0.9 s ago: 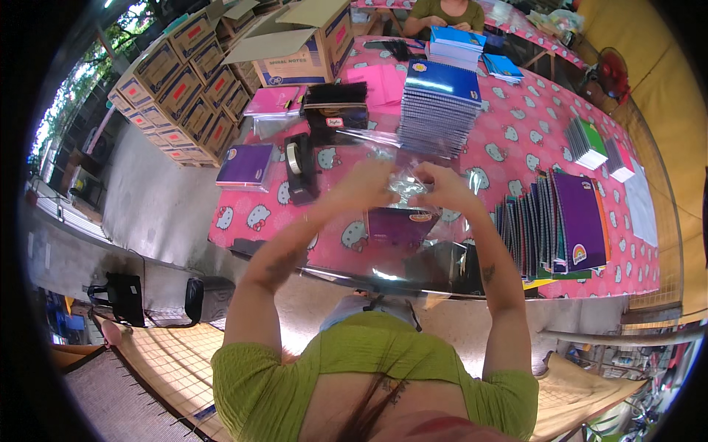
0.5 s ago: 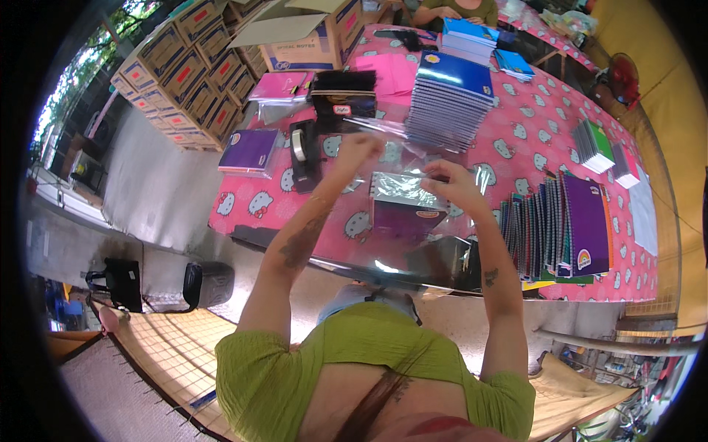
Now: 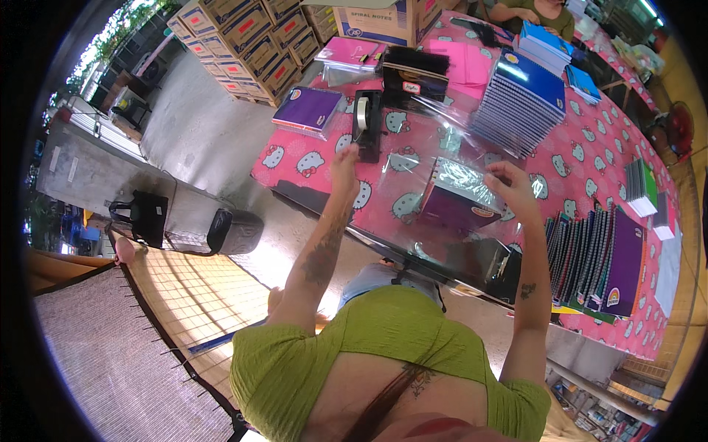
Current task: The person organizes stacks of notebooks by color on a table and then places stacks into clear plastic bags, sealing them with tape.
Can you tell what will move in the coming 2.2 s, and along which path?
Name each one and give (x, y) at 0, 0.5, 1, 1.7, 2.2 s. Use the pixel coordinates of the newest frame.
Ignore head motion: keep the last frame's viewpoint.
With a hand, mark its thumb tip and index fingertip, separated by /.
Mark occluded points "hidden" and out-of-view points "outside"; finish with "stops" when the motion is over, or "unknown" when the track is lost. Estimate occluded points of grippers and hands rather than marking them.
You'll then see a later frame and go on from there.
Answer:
purple notebook stack in clear plastic bag: (460, 197) (464, 199) (460, 199) (298, 104) (316, 102)
left hand: (356, 150)/(357, 149) (477, 167)/(477, 158) (423, 207)/(439, 169) (283, 103)/(281, 112) (351, 64)/(344, 59)
right hand: (487, 179)/(487, 170) (485, 181)/(489, 168) (473, 220)/(496, 191) (484, 198)/(489, 185) (643, 298)/(656, 289)

